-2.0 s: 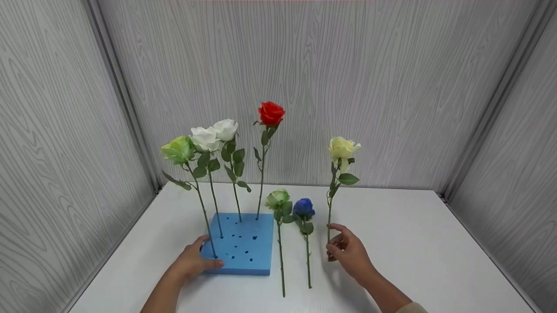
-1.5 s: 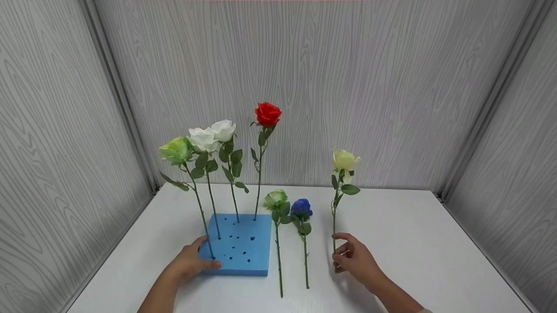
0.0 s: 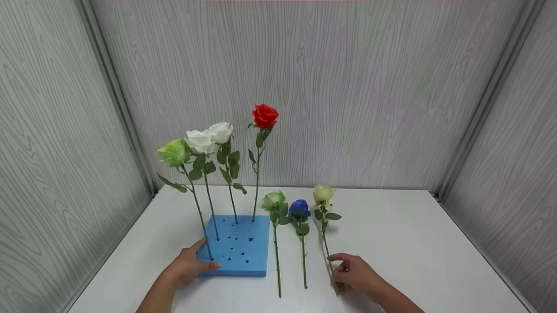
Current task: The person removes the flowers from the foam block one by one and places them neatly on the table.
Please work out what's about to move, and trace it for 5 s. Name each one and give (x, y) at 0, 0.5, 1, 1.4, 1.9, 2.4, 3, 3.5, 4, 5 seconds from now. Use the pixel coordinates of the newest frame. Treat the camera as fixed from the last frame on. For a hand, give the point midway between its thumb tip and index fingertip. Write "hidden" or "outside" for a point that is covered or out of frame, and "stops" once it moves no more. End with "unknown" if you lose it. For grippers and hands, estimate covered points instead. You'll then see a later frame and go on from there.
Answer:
right hand: (326, 264) (324, 265) (321, 265) (321, 265) (321, 266) (320, 265) (317, 257) (288, 232) (265, 219) (252, 208)

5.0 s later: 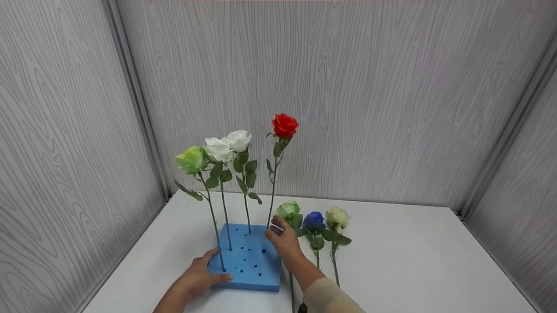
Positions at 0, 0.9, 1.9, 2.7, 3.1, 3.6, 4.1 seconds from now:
red rose: (277, 164) (274, 171) (290, 180) (303, 184) (312, 176) (312, 171) (317, 172)
right hand: (266, 219) (262, 217) (263, 216) (269, 214) (274, 213) (281, 216) (288, 218)

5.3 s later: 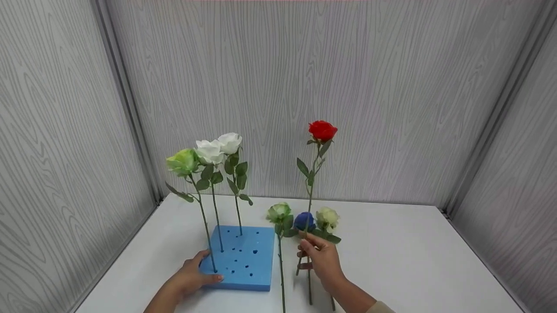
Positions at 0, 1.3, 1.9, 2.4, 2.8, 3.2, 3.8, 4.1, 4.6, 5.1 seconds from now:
red rose: (312, 183) (348, 209) (358, 217) (361, 227) (363, 234) (361, 242) (357, 249) stops
right hand: (296, 231) (339, 245) (353, 254) (359, 265) (365, 271) (366, 278) (363, 281) (362, 282) (361, 283) (363, 278)

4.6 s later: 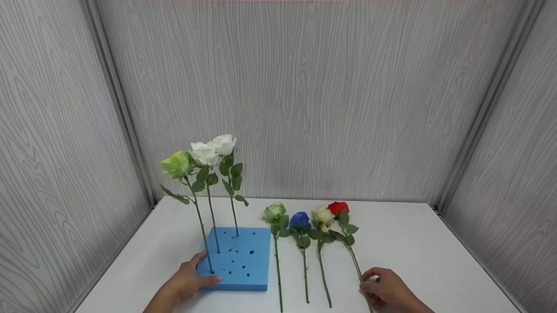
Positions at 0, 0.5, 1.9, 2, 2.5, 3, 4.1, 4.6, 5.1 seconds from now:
bright yellow-green rose: (196, 203) (196, 203) (196, 203) (196, 203) (196, 203) (195, 205) (216, 221) (234, 222) (244, 209)
right hand: (357, 280) (358, 275) (234, 259) (227, 260) (211, 259) (204, 257) (205, 259) (209, 255) (219, 250)

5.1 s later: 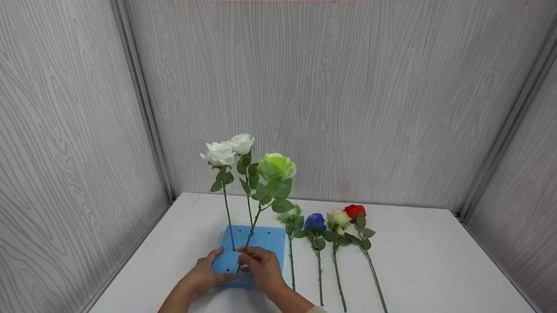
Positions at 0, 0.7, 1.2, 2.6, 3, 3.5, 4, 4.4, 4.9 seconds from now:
bright yellow-green rose: (260, 208) (277, 201) (289, 202) (339, 218) (354, 215) (375, 221) (390, 237) (398, 249) (400, 259)
right hand: (235, 248) (259, 244) (275, 246) (329, 260) (342, 258) (370, 260) (389, 274) (398, 282) (404, 285)

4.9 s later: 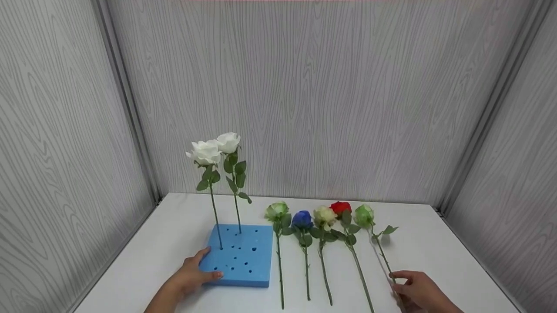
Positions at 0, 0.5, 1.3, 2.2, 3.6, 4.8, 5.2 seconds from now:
right hand: (387, 278) (387, 278) (385, 279) (374, 250) (262, 235) (234, 221) (235, 220)

